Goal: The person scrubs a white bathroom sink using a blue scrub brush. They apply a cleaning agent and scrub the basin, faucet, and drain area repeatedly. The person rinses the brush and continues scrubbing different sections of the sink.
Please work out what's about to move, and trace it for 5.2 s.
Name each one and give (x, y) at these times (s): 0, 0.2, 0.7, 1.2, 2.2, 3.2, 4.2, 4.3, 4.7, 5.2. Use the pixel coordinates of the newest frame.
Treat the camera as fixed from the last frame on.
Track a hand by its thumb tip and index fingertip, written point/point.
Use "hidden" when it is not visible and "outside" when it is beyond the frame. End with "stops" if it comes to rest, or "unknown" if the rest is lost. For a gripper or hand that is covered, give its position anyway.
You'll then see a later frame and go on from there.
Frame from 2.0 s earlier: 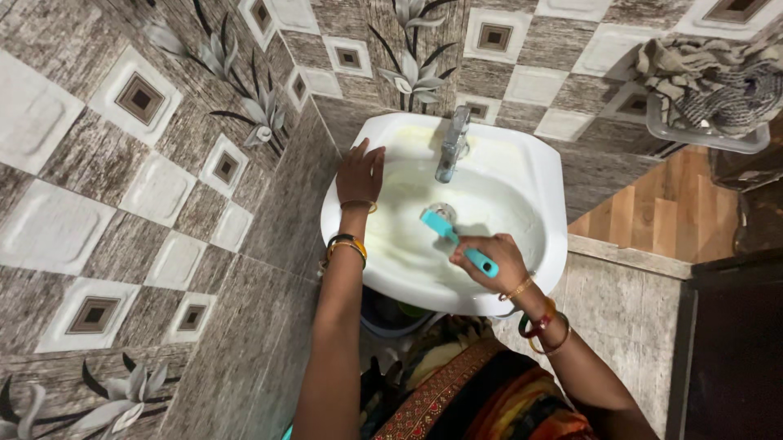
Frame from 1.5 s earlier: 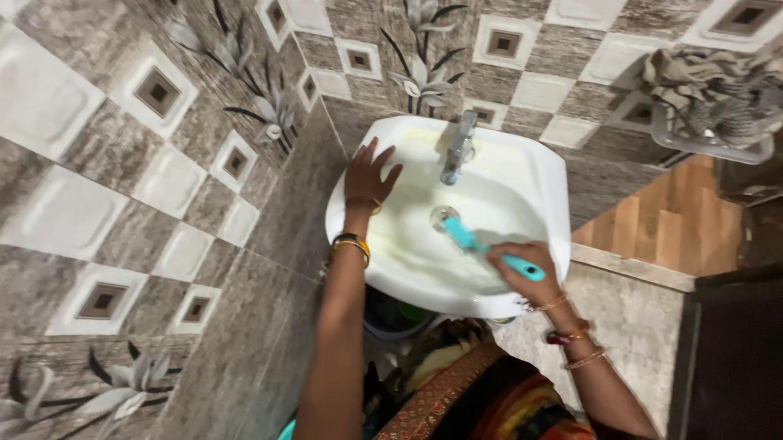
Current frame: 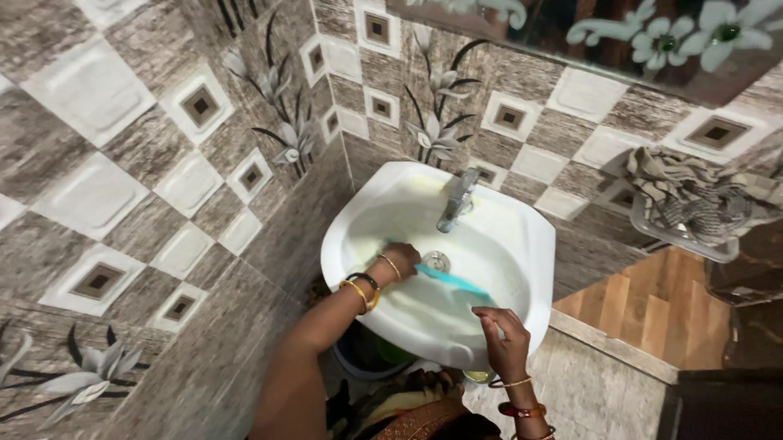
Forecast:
blue scrub brush: (437, 274) (443, 269) (408, 288) (407, 293) (370, 273) (418, 299) (376, 272) (370, 268) (405, 314) (414, 291)
left hand: (414, 274)/(410, 269) (425, 282)/(425, 270) (415, 281)/(407, 258) (427, 298)/(431, 296) (382, 281)/(392, 273) (424, 296)/(424, 282) (395, 297)/(397, 293) (388, 278)/(387, 275) (431, 331)/(431, 323) (436, 319)/(440, 312)
right hand: (486, 316)/(480, 310) (486, 312)/(482, 309) (481, 313)/(480, 310) (489, 318)/(486, 315) (487, 321)/(485, 317) (482, 322)/(481, 318) (467, 323)/(470, 322) (465, 324)/(469, 321) (464, 325)/(466, 321) (464, 321)/(466, 313)

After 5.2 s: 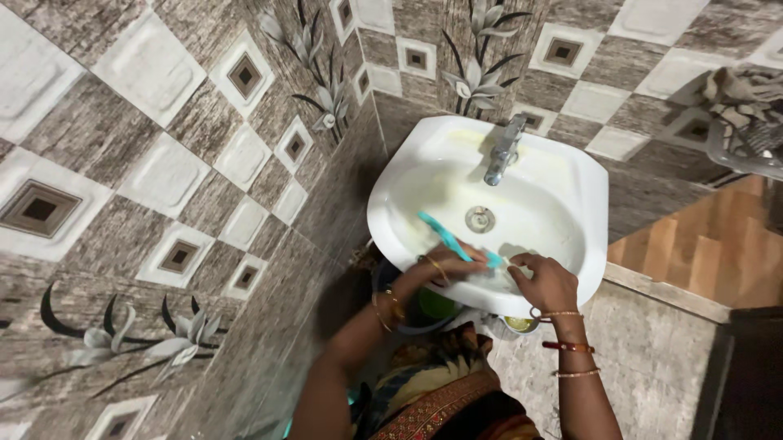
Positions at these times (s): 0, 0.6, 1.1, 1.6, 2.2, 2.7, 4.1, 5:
blue scrub brush: (458, 244) (464, 263) (435, 230) (416, 237) (427, 240) (419, 241) (412, 258) (415, 160)
left hand: (483, 271)/(485, 264) (467, 272)/(470, 264) (450, 261)/(453, 256) (429, 267)/(434, 260) (415, 221)/(421, 207) (402, 223)/(416, 200) (362, 199)/(370, 178) (376, 189)/(386, 181)
right hand: (513, 271)/(515, 263) (507, 273)/(503, 257) (504, 263)/(506, 256) (503, 261)/(505, 255) (445, 248)/(433, 237) (398, 275)/(405, 244) (406, 270)/(406, 253) (389, 161)/(407, 167)

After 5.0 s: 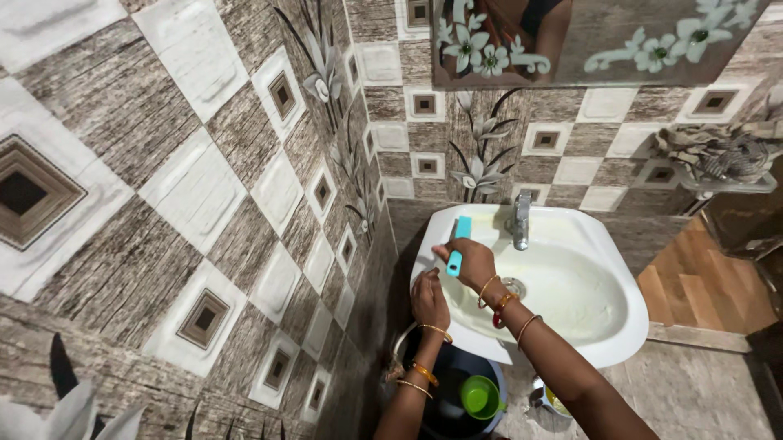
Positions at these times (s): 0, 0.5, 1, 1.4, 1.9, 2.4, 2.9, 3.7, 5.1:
right hand: (438, 251)/(452, 254) (426, 246)/(443, 256) (432, 246)/(452, 251) (437, 264)/(439, 257) (451, 245)/(453, 243) (452, 250)/(457, 249) (457, 244)/(468, 232) (450, 250)/(466, 241) (451, 251)/(452, 246)

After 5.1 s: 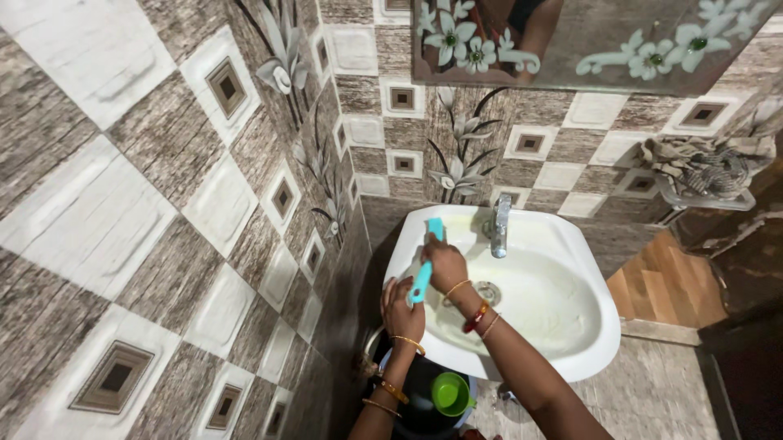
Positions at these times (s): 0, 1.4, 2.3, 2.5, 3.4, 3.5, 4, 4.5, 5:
blue scrub brush: (427, 262) (454, 244) (454, 239) (450, 241) (444, 263) (460, 255) (451, 254) (482, 321) (529, 256)
left hand: (417, 291)/(412, 281) (417, 295)/(417, 289) (418, 294)/(418, 290) (418, 293)/(419, 289) (419, 309)/(423, 299) (418, 309)/(422, 301) (418, 308)/(422, 301) (419, 303)/(423, 298) (417, 301)/(422, 297)
right hand: (426, 259)/(427, 254) (451, 243)/(451, 236) (452, 239)/(451, 231) (447, 246)/(448, 241) (439, 261)/(437, 258) (454, 259)/(449, 249) (448, 253)/(448, 254) (464, 312)/(463, 291) (516, 236)/(514, 221)

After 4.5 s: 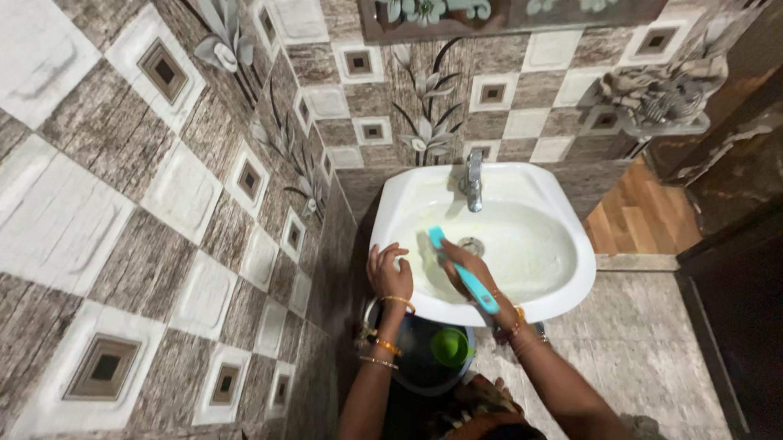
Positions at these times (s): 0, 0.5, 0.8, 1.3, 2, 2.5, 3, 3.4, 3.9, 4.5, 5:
blue scrub brush: (461, 269) (498, 200) (508, 186) (532, 232) (516, 215) (510, 227) (521, 202) (530, 220) (535, 192) (534, 196) (536, 181)
right hand: (444, 262)/(440, 243) (484, 182)/(481, 168) (492, 172)/(488, 158) (507, 208)/(498, 197) (500, 196)/(496, 183) (493, 203)/(492, 188) (502, 186)/(499, 175) (506, 192)/(497, 188) (510, 173)/(499, 170) (510, 180)/(500, 176) (512, 167)/(501, 171)

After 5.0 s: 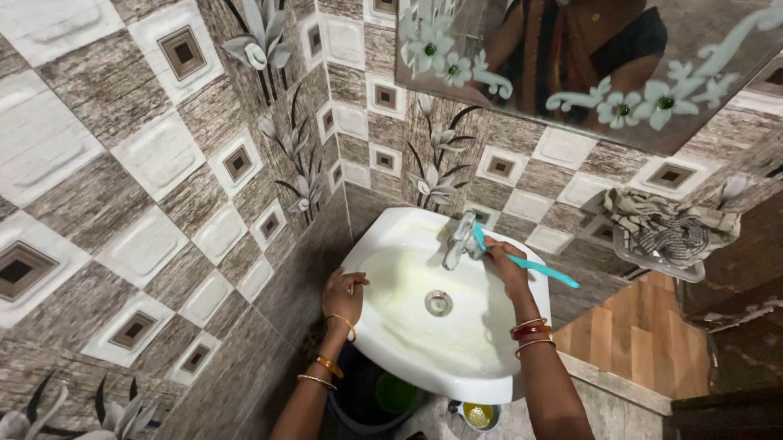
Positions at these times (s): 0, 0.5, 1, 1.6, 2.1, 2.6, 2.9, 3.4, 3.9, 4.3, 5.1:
blue scrub brush: (519, 260) (511, 289) (453, 319) (393, 300) (397, 228) (407, 231) (411, 236) (399, 238) (413, 229) (406, 255) (415, 248)
left hand: (357, 283)/(364, 284) (356, 286)/(365, 283) (408, 323)/(412, 301) (408, 304)/(412, 293) (426, 217)/(430, 211) (436, 231)/(437, 223) (436, 235)/(437, 225) (433, 226)/(432, 214) (440, 219)/(440, 210) (434, 242)/(435, 229) (431, 247)/(436, 236)
right hand: (499, 239)/(490, 239) (485, 283)/(479, 281) (431, 316)/(448, 310) (383, 320)/(393, 296) (443, 292)/(450, 284) (442, 288)/(445, 285) (445, 288)/(447, 285) (448, 289)/(452, 286) (449, 291)/(451, 290) stops

